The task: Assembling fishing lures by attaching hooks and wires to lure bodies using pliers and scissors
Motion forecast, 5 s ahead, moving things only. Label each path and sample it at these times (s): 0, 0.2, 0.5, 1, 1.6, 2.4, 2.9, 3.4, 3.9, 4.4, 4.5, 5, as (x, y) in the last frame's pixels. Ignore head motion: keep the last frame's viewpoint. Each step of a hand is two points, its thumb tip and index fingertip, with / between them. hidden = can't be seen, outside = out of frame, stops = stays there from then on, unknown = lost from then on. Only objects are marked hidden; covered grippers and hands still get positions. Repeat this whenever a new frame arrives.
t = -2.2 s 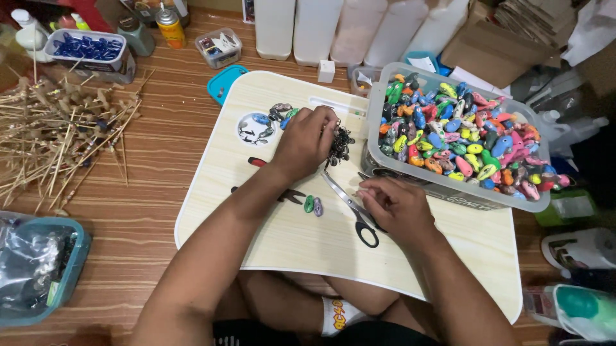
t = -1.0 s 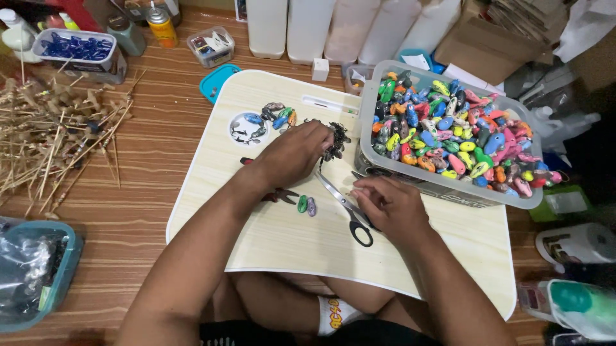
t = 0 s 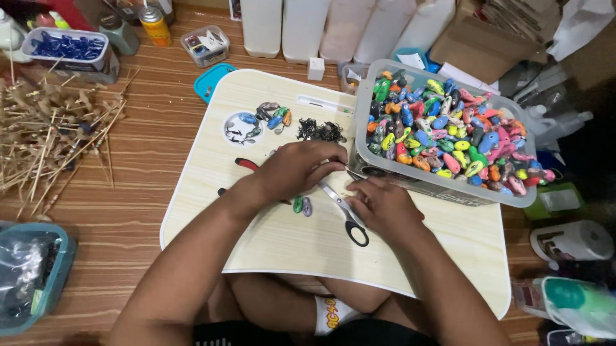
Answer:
small dark fishing hook: (332, 164) (333, 164) (342, 161) (331, 168) (329, 168) (340, 175) (342, 175) (339, 172) (340, 171) (351, 196) (354, 202) (347, 193)
left hand: (338, 168)/(344, 164) (339, 168)/(344, 159) (338, 159)/(345, 150) (336, 159)/(341, 143) (334, 160)/(337, 145) (344, 167)/(344, 156) (347, 167)/(358, 158) (344, 160)/(353, 150) (346, 163)/(354, 149) (354, 203)/(373, 164) (352, 201)/(372, 162) (356, 186)/(358, 175)
right hand: (353, 201)/(350, 192) (349, 197)/(345, 189) (345, 196)/(349, 194) (348, 193)/(354, 191) (355, 200)/(355, 191) (364, 185)/(371, 184) (385, 201)/(372, 202) (391, 207)/(377, 206) (391, 209)/(377, 206) (358, 201)/(353, 195) (360, 198)/(356, 196) (370, 183)/(370, 176)

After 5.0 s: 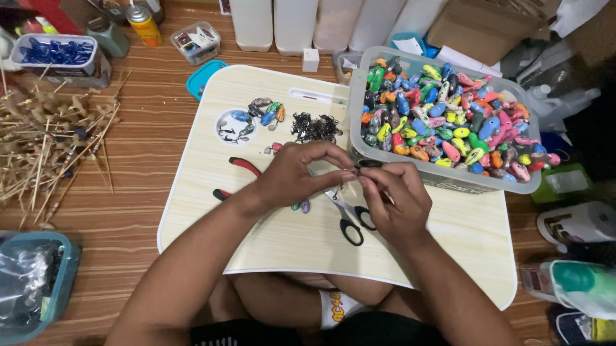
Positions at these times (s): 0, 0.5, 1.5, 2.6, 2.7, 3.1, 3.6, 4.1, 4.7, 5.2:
black-handled scissors: (341, 204) (341, 204) (341, 204) (341, 204) (341, 204) (339, 203) (337, 198) (338, 193) (363, 158) (328, 174)
purple lure body: (305, 206) (305, 206) (305, 206) hidden hidden (305, 189) (312, 134) (288, 103) (290, 106) (302, 120)
small dark fishing hook: (340, 187) (343, 188) (356, 169) (343, 173) stops
left hand: (348, 180)/(351, 168) (345, 180)/(343, 182) (334, 167)/(331, 169) (309, 196)/(312, 183) (307, 189)/(314, 175) (300, 203)/(303, 189) (312, 146)/(319, 126) (289, 108)/(294, 90) (281, 106)/(293, 84) (291, 118)/(310, 98)
right hand: (363, 176)/(363, 169) (357, 186)/(357, 182) (369, 174)/(367, 168) (360, 190)/(362, 192) (364, 192)/(369, 197) (354, 228)/(363, 213) (352, 228)/(366, 219) (351, 221)/(363, 213) (361, 200)/(361, 201) (341, 213)/(339, 216)

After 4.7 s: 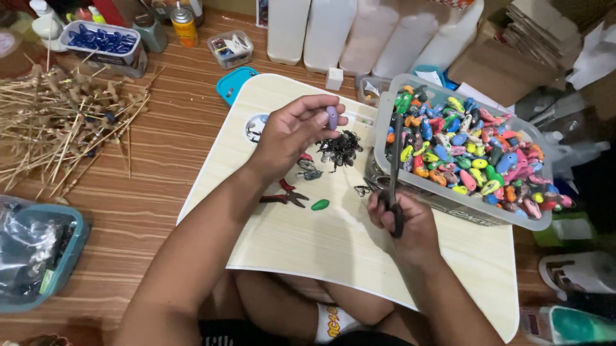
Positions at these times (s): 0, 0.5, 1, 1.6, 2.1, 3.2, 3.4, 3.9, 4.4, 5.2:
black-handled scissors: (395, 173) (360, 185) (359, 187) (359, 187) (359, 188) (371, 187) (362, 187) stops
purple lure body: (332, 117) (343, 131) (342, 131) (344, 136) (341, 137) (335, 124) (338, 126) stops
left hand: (322, 117)/(335, 98) (332, 128)/(350, 112) (332, 128)/(349, 112) (334, 133)/(352, 119) (336, 134)/(349, 120) (327, 122)/(337, 95) (330, 125)/(338, 91) (332, 130)/(345, 105) (335, 133)/(349, 118) (334, 133)/(345, 119)
right hand: (381, 215)/(379, 217) (361, 225)/(356, 228) (358, 225)/(354, 227) (352, 220)/(359, 224) (351, 221)/(361, 225) (369, 223)/(371, 227) (366, 227)/(367, 230) (366, 227)/(367, 231) (363, 224)/(369, 231) (363, 222)/(373, 230)

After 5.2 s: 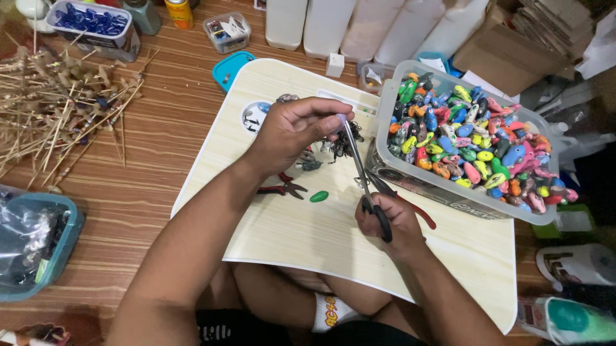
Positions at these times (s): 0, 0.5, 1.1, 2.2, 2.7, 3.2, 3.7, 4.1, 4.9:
black-handled scissors: (362, 177) (364, 181) (366, 181) (371, 177) (372, 177) (372, 177) (371, 178) (371, 178) (384, 176)
purple lure body: (342, 119) (338, 122) (337, 126) (350, 157) (351, 158) (350, 162) (352, 165) (353, 164) (358, 149)
left hand: (335, 123)/(347, 108) (330, 120)/(345, 106) (331, 128)/(342, 114) (350, 155)/(353, 139) (350, 155)/(353, 141) (351, 156)/(354, 142) (352, 156)/(355, 145) (352, 156)/(354, 143) (354, 144)/(360, 134)
right hand: (363, 215)/(372, 224) (371, 224)/(371, 228) (371, 226)/(372, 227) (371, 205)/(398, 201) (368, 205)/(395, 204) (366, 204)/(395, 203) (365, 206)/(394, 206) (365, 208)/(394, 210) (373, 200)/(400, 210)

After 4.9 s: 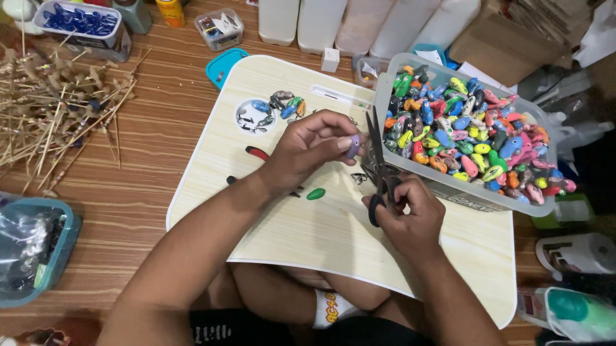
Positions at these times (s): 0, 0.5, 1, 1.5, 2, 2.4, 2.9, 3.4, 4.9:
purple lure body: (352, 145) (349, 133) (345, 132) (349, 132) (351, 146) (352, 150) (352, 153) (352, 153) (352, 163)
left hand: (347, 141)/(354, 130) (357, 145)/(354, 116) (349, 140)/(349, 105) (353, 143)/(356, 116) (343, 146)/(355, 132) (348, 150)/(355, 138) (349, 150)/(351, 137) (348, 152)/(351, 140) (350, 154)/(353, 142)
right hand: (370, 196)/(397, 206) (371, 196)/(393, 204) (370, 195)/(392, 202) (370, 194)/(392, 201) (369, 198)/(399, 196) (368, 201)/(400, 195) (365, 205)/(398, 201) stops

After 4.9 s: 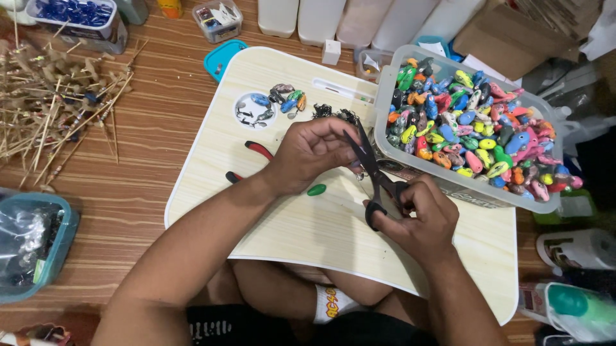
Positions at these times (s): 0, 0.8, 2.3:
black-handled scissors: (373, 173) (392, 164) (375, 178)
purple lure body: (355, 160) (357, 140) (343, 122)
left hand: (353, 151)/(357, 138) (348, 134)/(361, 122) (334, 128)/(345, 110)
right hand: (372, 205)/(405, 208) (387, 196)/(409, 204) (389, 225)/(387, 220)

